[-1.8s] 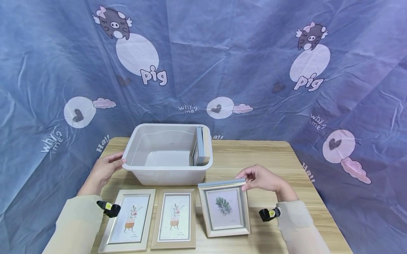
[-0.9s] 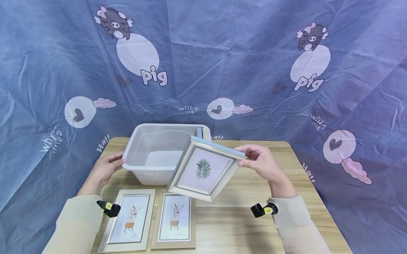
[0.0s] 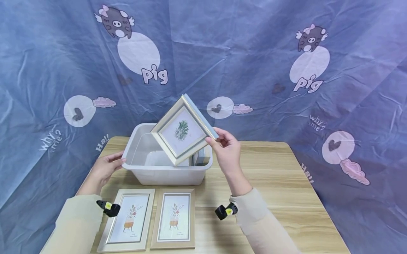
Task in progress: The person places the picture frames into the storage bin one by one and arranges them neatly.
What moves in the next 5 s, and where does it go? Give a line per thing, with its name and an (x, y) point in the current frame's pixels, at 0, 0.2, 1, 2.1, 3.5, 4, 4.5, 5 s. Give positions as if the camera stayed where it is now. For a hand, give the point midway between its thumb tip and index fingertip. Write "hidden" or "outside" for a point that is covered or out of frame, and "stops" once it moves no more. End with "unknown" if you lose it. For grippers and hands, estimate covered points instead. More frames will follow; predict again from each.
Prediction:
blue-edged picture frame with leaf print: (183, 130) (184, 130) (184, 137) (189, 142) (192, 143) stops
right hand: (214, 134) (209, 133) (198, 140) (193, 149) (197, 155) (197, 154) (200, 151) (217, 148)

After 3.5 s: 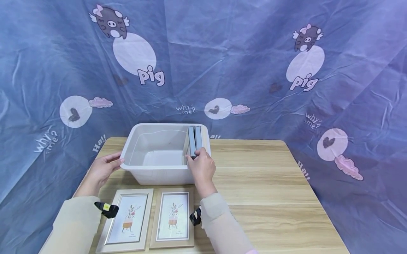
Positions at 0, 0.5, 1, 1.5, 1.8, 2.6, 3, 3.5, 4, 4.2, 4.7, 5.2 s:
left hand: (124, 157) (124, 157) (124, 157) (124, 158) (124, 158) (124, 157) (124, 157) (116, 155) (101, 170) (104, 178) (126, 191) (141, 193)
right hand: (195, 155) (195, 154) (198, 152) (215, 148) (218, 152) (212, 155) stops

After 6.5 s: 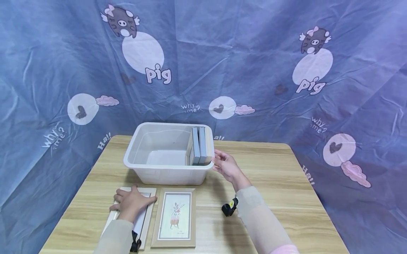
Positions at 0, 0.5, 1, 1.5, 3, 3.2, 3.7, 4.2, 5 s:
cream picture frame with flower print: (130, 217) (125, 212) (124, 206) (121, 206) (82, 135) (91, 124) (128, 118) (156, 129) (174, 141)
left hand: (146, 195) (139, 188) (135, 186) (133, 192) (88, 145) (98, 134) (134, 126) (161, 133) (178, 148)

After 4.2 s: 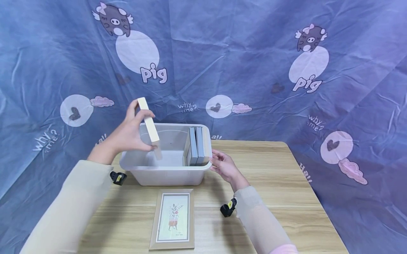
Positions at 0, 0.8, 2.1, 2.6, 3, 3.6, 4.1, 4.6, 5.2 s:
cream picture frame with flower print: (150, 129) (169, 142) (182, 146) (185, 146) stops
left hand: (156, 133) (174, 149) (186, 155) (189, 155) (190, 151) (192, 148) (185, 137) (180, 145) (178, 172)

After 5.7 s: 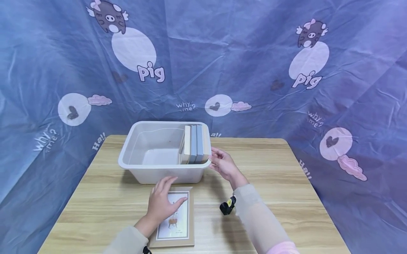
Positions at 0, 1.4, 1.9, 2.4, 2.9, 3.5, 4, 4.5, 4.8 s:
tan wooden picture frame with flower print: (173, 216) (173, 216) (174, 215) (173, 217) (172, 213) (168, 205) (164, 202) (160, 204) (154, 201)
left hand: (185, 189) (188, 194) (187, 195) (186, 195) (185, 190) (180, 188) (177, 187) (172, 192) (163, 191)

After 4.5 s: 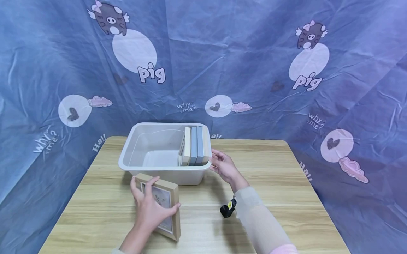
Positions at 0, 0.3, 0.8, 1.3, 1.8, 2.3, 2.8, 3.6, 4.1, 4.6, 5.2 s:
tan wooden picture frame with flower print: (158, 206) (153, 202) (144, 197) (120, 174) (121, 148) (137, 138) (150, 137) (165, 143) (171, 146) (175, 147) hidden
left hand: (171, 193) (162, 193) (151, 186) (131, 176) (131, 152) (146, 140) (157, 141) (170, 151) (177, 155) (179, 156) unknown

